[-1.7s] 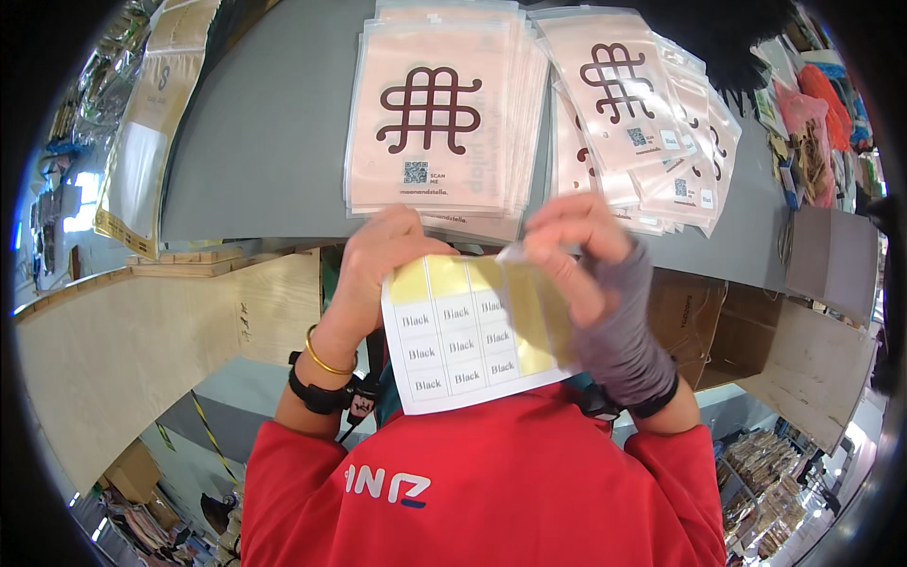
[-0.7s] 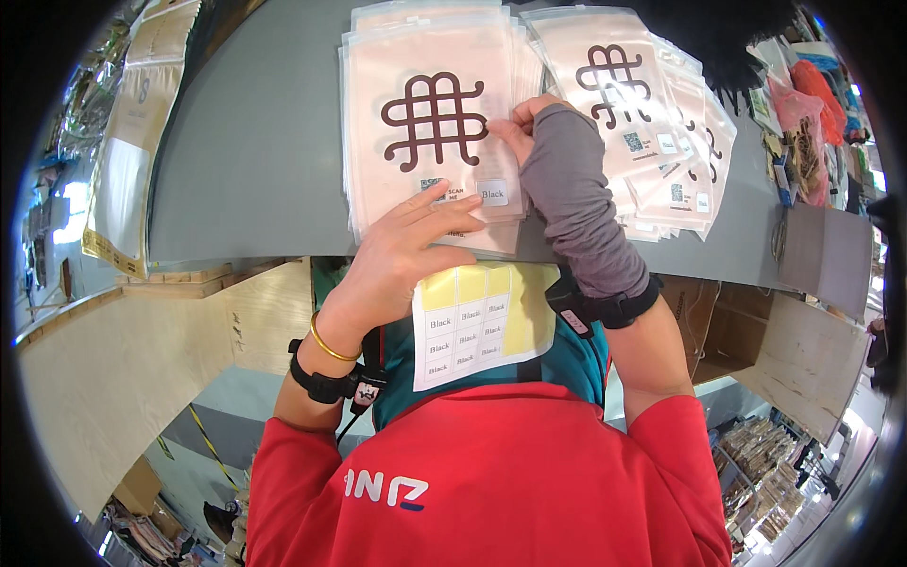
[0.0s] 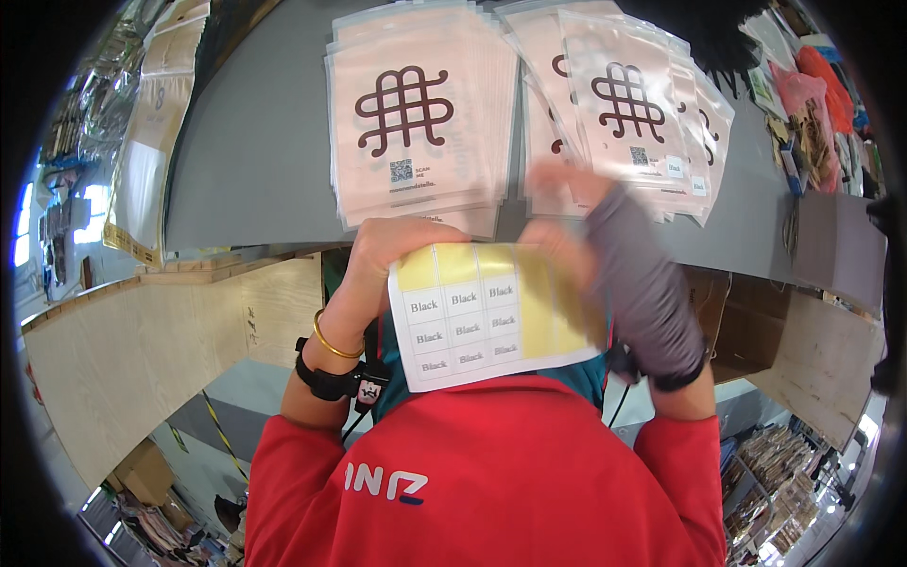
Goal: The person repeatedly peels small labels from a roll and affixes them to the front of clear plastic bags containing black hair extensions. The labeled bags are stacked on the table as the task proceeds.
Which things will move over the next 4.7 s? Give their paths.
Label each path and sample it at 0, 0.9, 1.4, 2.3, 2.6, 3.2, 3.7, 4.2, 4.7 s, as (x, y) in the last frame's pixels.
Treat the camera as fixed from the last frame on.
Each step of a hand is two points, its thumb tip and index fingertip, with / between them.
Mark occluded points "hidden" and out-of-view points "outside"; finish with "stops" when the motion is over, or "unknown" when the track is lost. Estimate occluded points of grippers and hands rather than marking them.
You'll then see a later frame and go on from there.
yellow-backed label sheet: (493, 312) (484, 315) (496, 327) (491, 313) (490, 305) (485, 311) (502, 300) (503, 296) (505, 307)
pink zip bag with knot logo: (404, 113) (404, 113) (404, 113) (404, 113) (404, 113) (404, 113) (404, 113) (404, 113) (439, 94)
small white 'Black' label: (424, 305) (394, 278) (393, 281) (447, 300) (451, 292) (453, 289) (470, 166) (474, 178) (504, 154)
small white 'Black' label: (463, 298) (430, 283) (437, 282) hidden hidden hidden (486, 268) (487, 262) (482, 270)
small white 'Black' label: (499, 291) (472, 288) (480, 279) hidden hidden hidden (515, 264) stops
small white 'Black' label: (468, 329) (443, 310) (439, 315) hidden hidden hidden (492, 297) (493, 294) (489, 300)
small white 'Black' label: (429, 336) (397, 304) (392, 315) (446, 322) (447, 312) (454, 318) (463, 305) (466, 297) (457, 306)
small white 'Black' label: (503, 320) (483, 314) (485, 312) hidden hidden hidden (515, 292) stops
left hand: (444, 269)/(458, 242) (423, 293)/(427, 260) (420, 312)/(435, 296) (456, 295)/(442, 276) (452, 291)/(444, 284) (451, 286)/(443, 274) (447, 257)/(447, 251) (439, 250)/(448, 244) (452, 274)/(444, 254)
right hand: (542, 215)/(563, 163) (566, 278)/(554, 241) (572, 304)/(541, 283) (459, 308)/(465, 280) (462, 293)/(474, 278) (462, 293)/(469, 282) (470, 157)/(483, 147) (473, 150)/(494, 127) (505, 102)/(525, 96)

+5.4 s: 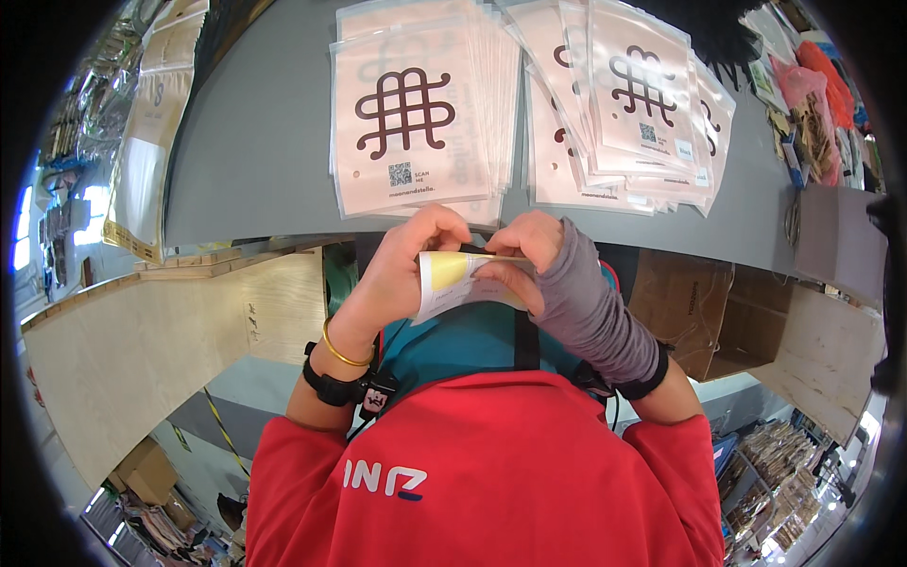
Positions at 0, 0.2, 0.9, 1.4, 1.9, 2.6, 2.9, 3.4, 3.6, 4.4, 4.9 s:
yellow-backed label sheet: (485, 281) (476, 294) (489, 279) (492, 288) (489, 290) (474, 309) (460, 315) (443, 319) (438, 314) (474, 266) (504, 297)
pink zip bag with knot logo: (405, 116) (405, 116) (405, 116) (405, 116) (406, 116) (628, 86) stops
pink zip bag with knot logo: hidden hidden hidden hidden hidden (394, 85) (394, 85) (394, 85) (394, 85) (394, 85) (435, 109)
small white 'Black' label: (486, 259) (477, 262) (476, 206) (465, 181) (469, 175) (670, 151) stops
small white 'Black' label: hidden hidden hidden hidden (490, 253) (482, 266) (479, 274) (462, 282) (456, 279) (455, 144) (490, 179)
small white 'Black' label: hidden hidden hidden (488, 289) (480, 286) (469, 303) (453, 317) (435, 321) (428, 311) (464, 245) (498, 290)
small white 'Black' label: (441, 299) (434, 300) (458, 273) (465, 300) (457, 292) (436, 316) (421, 333) (399, 327) (389, 312) (433, 271) (472, 307)
small white 'Black' label: hidden hidden hidden hidden (501, 280) (495, 294) (484, 301) (464, 313) (461, 310) (491, 231) (520, 276)
left hand: (467, 271)/(455, 250) (461, 269)/(463, 259) (437, 263)/(443, 247) (442, 254)/(451, 248) (451, 258)/(451, 241) (437, 281)/(414, 262) (438, 293)/(401, 279) (424, 294)/(373, 278) (420, 277)/(369, 266) (421, 243)/(402, 235) (445, 266)/(433, 262)
right hand: (481, 280)/(494, 244) (483, 279)/(491, 258) (495, 212)/(503, 206) (466, 172)/(477, 158) (462, 137)/(492, 127) (502, 264)/(506, 212) (477, 299)/(480, 259) (465, 296)/(469, 273) (467, 278)/(471, 270) (446, 134)/(453, 122) (494, 154)/(531, 113)

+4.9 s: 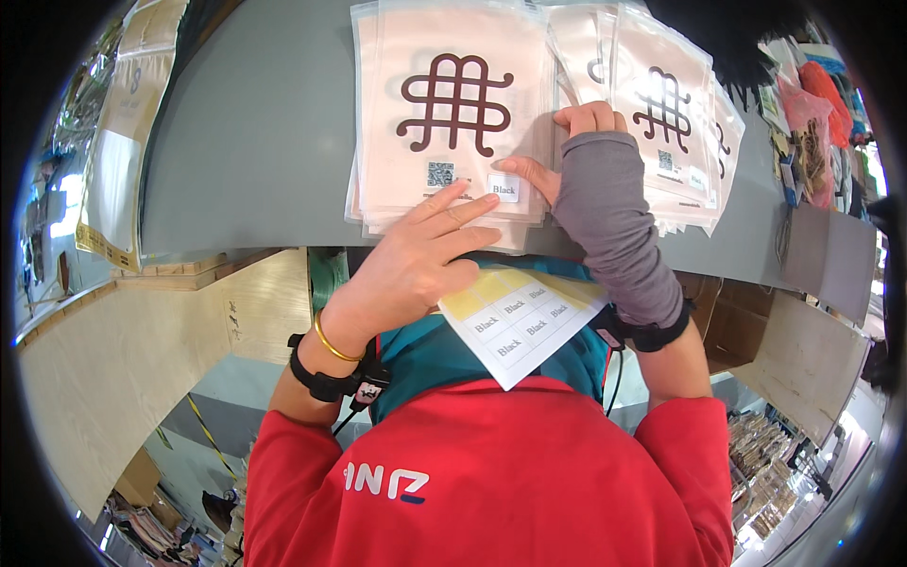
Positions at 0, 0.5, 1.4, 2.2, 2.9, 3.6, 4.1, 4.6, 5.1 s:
yellow-backed label sheet: (519, 315) (513, 336) (513, 337) (506, 347) (496, 339) (492, 339) (500, 344) (521, 300) (508, 289)
pink zip bag with knot logo: (455, 111) (550, 103) (667, 138) stops
small white 'Black' label: (505, 189) (623, 170) (701, 206) stops
small white 'Black' label: (513, 308) (497, 335) (502, 338) (514, 332) (505, 325) (496, 317) (520, 316) (511, 170) (504, 180)
small white 'Black' label: (486, 325) (463, 361) (456, 352) (482, 345) (474, 331) (472, 329) (464, 305) (477, 275) (471, 284)
small white 'Black' label: (536, 293) (528, 315) (541, 329) hidden hidden hidden hidden (529, 290) (530, 300)
left hand: (458, 281)/(445, 276) (441, 318)/(430, 309) (472, 326)/(482, 300) (478, 340)/(480, 311) (470, 317)/(445, 312) (480, 331)/(453, 316) (479, 329)/(485, 299) (478, 275)/(488, 262) (480, 275)/(488, 262)
right hand: (510, 161)/(552, 122) (616, 109)/(618, 108) (573, 277)/(569, 236) (480, 375)/(495, 312) (486, 339)/(499, 308) (486, 335)/(498, 312) (529, 306)/(537, 300) (499, 157)/(500, 146) (495, 171)/(497, 148)

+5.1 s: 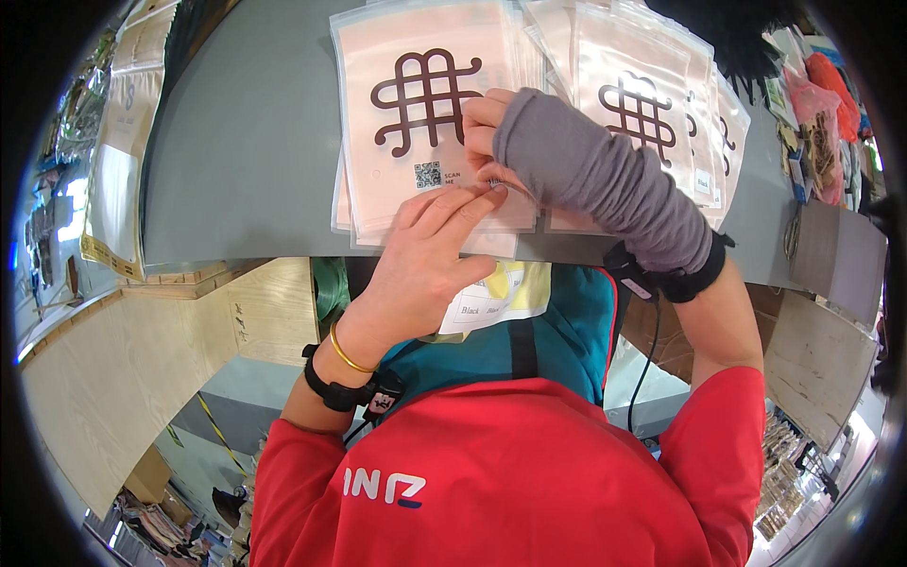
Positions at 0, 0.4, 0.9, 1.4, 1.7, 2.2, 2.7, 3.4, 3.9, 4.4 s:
yellow-backed label sheet: (499, 295) (500, 296) (516, 341) (523, 310) (505, 306) (492, 332) (497, 330) (488, 323) stops
pink zip bag with knot logo: (428, 109) (433, 106) (474, 89) (463, 99) (602, 49) (634, 93) stops
small white 'Black' label: (493, 183) (497, 175) (542, 155) (529, 165) (667, 122) (687, 159) stops
small white 'Black' label: (460, 293) (454, 302) (447, 312) (463, 295) (442, 293) (483, 319) (484, 321) (475, 312) stops
small white 'Black' label: (520, 306) (521, 314) (521, 325) (531, 296) (521, 290) hidden hidden hidden hidden hidden
left hand: (470, 281)/(478, 268) (466, 276)/(474, 269) (454, 320)/(471, 300) (467, 302)/(479, 276) (456, 303)/(469, 274) (477, 312)/(480, 299) (474, 308)/(456, 309) (457, 293)/(448, 296) (455, 286)/(452, 289) (451, 283)/(449, 287)
right hand: (485, 173)/(485, 150) (491, 117)/(534, 100) (542, 83)/(546, 78) (545, 85)/(554, 85) (652, 67)/(670, 52) (475, 328)/(501, 294) (486, 322)/(501, 298) (482, 316)/(496, 298) (482, 316)/(499, 294) (482, 318)/(498, 307)

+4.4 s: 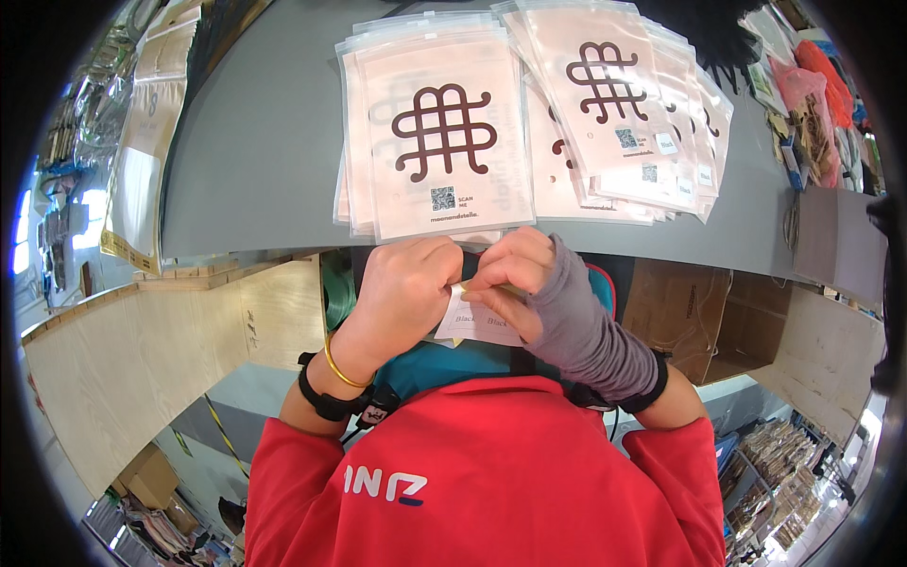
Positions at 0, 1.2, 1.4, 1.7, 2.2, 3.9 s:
yellow-backed label sheet: (479, 313) (519, 291) (521, 296) (519, 318) (494, 324) (473, 361)
pink zip bag with knot logo: (444, 136) (444, 136) (447, 129) (567, 97) (633, 119) (633, 119)
small white 'Black' label: (465, 293) (504, 197) (507, 194) (637, 150) (684, 176) (684, 176)
small white 'Black' label: hidden (540, 262) (536, 275) (524, 304) (521, 299) (481, 329)
left hand: (444, 273)/(441, 276) (464, 276)/(457, 267) (462, 281)/(454, 270) (443, 304)/(451, 278) (447, 331)/(437, 326) (457, 335)/(445, 311)
right hand: (473, 303)/(486, 291) (509, 167)/(537, 147) (508, 156)/(528, 153) (618, 94)/(633, 91) (545, 292)/(552, 234) (486, 337)/(486, 322)

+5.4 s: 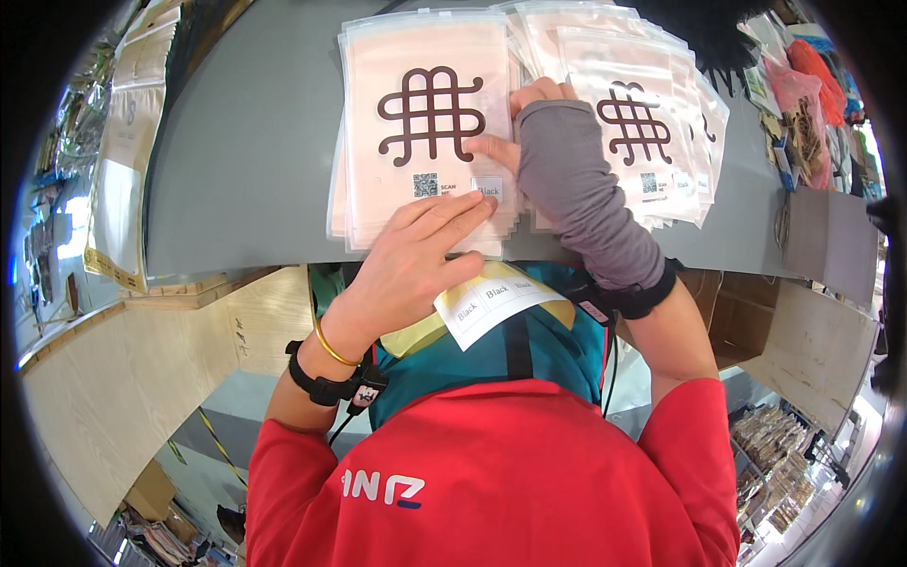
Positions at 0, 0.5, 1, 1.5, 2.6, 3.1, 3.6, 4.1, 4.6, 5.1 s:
yellow-backed label sheet: (492, 305) (483, 332) (500, 341) (507, 333) (480, 317) (478, 316) (478, 321) (480, 321) (501, 307) (492, 307)
pink zip bag with knot logo: (431, 119) (540, 87) (631, 91) stops
small white 'Black' label: (489, 190) (607, 147) (668, 157) stops
left hand: (461, 278)/(457, 267) (424, 320)/(439, 294) (431, 323)/(463, 313) (437, 342)/(455, 323) (444, 301)/(452, 299) (447, 299)/(447, 301) (453, 305)/(451, 307) (451, 300)/(454, 300) (436, 296)/(442, 294) (436, 297)/(450, 277)
right hand: (478, 143)/(520, 114) (596, 80)/(606, 77) (547, 292)/(536, 254) (546, 296)/(571, 250) (483, 320)/(494, 304) (480, 321)/(488, 301) (479, 332)/(487, 315) (479, 326)/(488, 296) (545, 314)/(532, 278) (549, 293)/(529, 260)

